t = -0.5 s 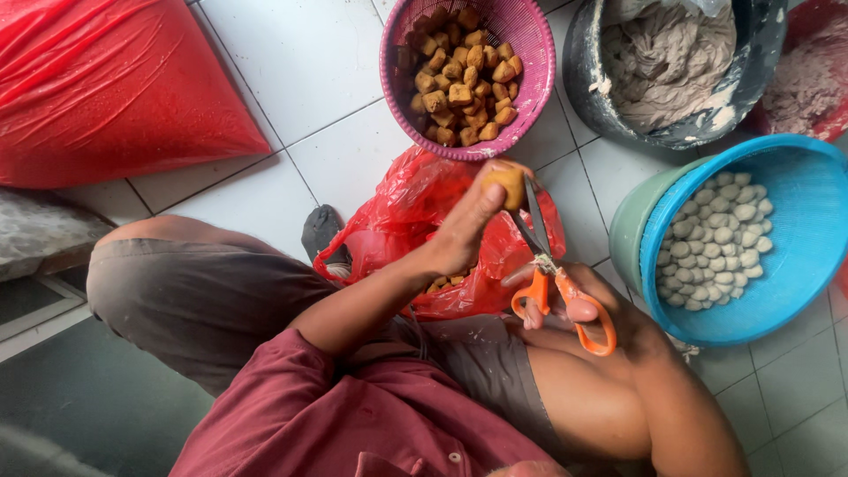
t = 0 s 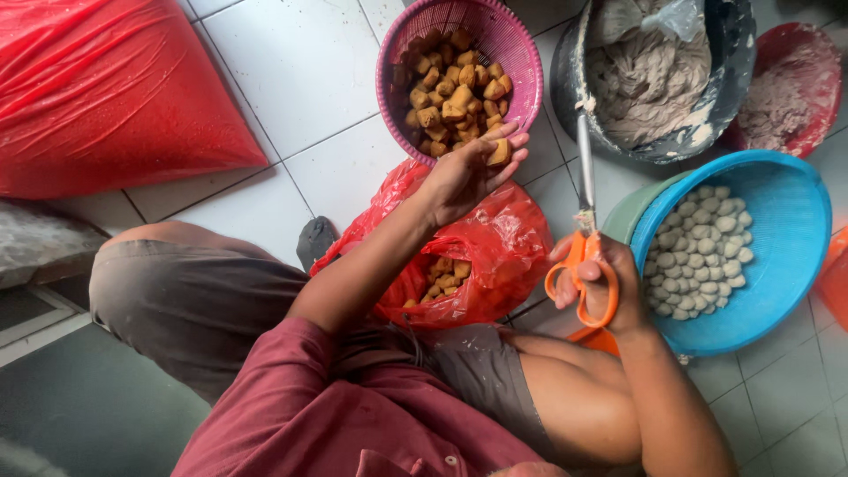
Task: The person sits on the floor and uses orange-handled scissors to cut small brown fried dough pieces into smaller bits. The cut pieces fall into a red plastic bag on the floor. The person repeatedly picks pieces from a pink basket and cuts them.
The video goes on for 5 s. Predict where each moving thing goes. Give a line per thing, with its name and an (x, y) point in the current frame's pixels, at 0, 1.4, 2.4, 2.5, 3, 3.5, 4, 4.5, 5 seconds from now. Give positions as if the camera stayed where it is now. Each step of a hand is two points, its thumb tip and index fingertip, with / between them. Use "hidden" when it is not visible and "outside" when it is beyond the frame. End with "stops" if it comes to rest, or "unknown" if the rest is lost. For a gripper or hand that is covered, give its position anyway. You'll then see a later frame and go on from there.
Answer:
orange-handled scissors: (586, 225) (573, 232) (549, 244) (550, 245) (549, 261) (545, 264) (549, 271) (576, 231) (590, 210)
brown fried dough piece: hidden hidden hidden hidden (494, 187) (484, 158) (495, 183) (481, 133) hidden
brown fried dough piece: hidden hidden hidden hidden (488, 227) (478, 205) (485, 229) (500, 168) (554, 215)
left hand: (494, 139)/(515, 121) (462, 281)/(475, 267) (458, 291)/(460, 291) (464, 288)/(468, 287) (490, 200)/(507, 178) (480, 164)/(507, 156) (501, 193)/(516, 198) (505, 145)/(525, 140) (540, 214)/(549, 211)
right hand: (585, 265)/(558, 258) (573, 273)/(549, 258) (551, 284)/(532, 272) (553, 280)/(535, 273) (573, 303)/(520, 282) (574, 304)/(516, 287) (587, 307)/(521, 294) (571, 265)/(561, 269) (561, 241)/(565, 242)

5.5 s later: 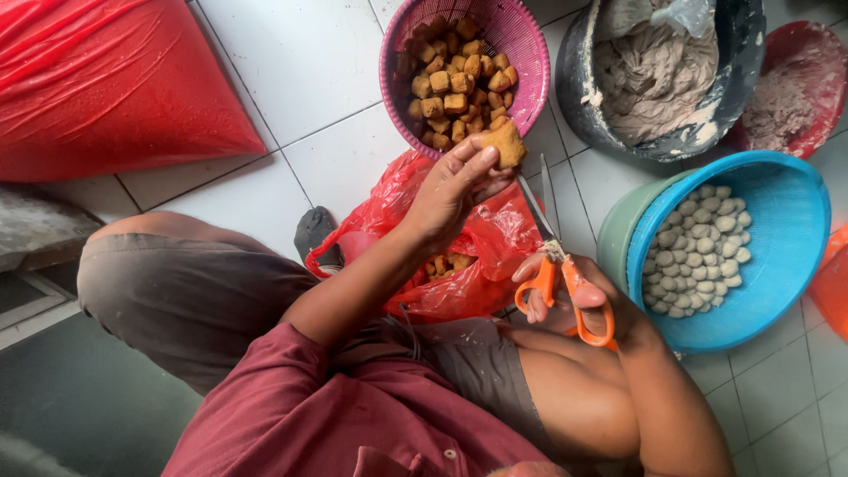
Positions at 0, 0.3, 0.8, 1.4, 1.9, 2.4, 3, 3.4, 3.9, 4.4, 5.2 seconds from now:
orange-handled scissors: (553, 250) (549, 255) (551, 259) (584, 250) (571, 259) (586, 252) (552, 271) (563, 260) (550, 260) (551, 255) (582, 266)
brown fried dough piece: (502, 144) (492, 138) (525, 184) hidden hidden hidden hidden hidden hidden hidden hidden
brown fried dough piece: hidden hidden hidden hidden hidden (517, 191) (508, 164) (534, 209) hidden hidden hidden
brown fried dough piece: hidden hidden hidden hidden hidden hidden hidden (492, 222) (495, 149) (524, 201) hidden
left hand: (489, 151)/(503, 146) (483, 147)/(496, 146) (517, 193)/(526, 190) (478, 238)/(467, 243) (454, 278)/(455, 263) (514, 206)/(517, 204) (500, 171)/(512, 171) (526, 211)/(532, 207) (479, 151)/(489, 129) (519, 198)/(522, 182) (447, 276)/(453, 253)
right hand: (596, 290)/(522, 278) (586, 294)/(522, 282) (571, 288)/(527, 281) (582, 273)/(563, 274) (566, 297)/(554, 282) (591, 284)/(565, 261) (594, 312)/(518, 297) (567, 281)/(542, 283) (554, 296)/(522, 285) (557, 290)/(528, 284) (580, 288)/(557, 291)

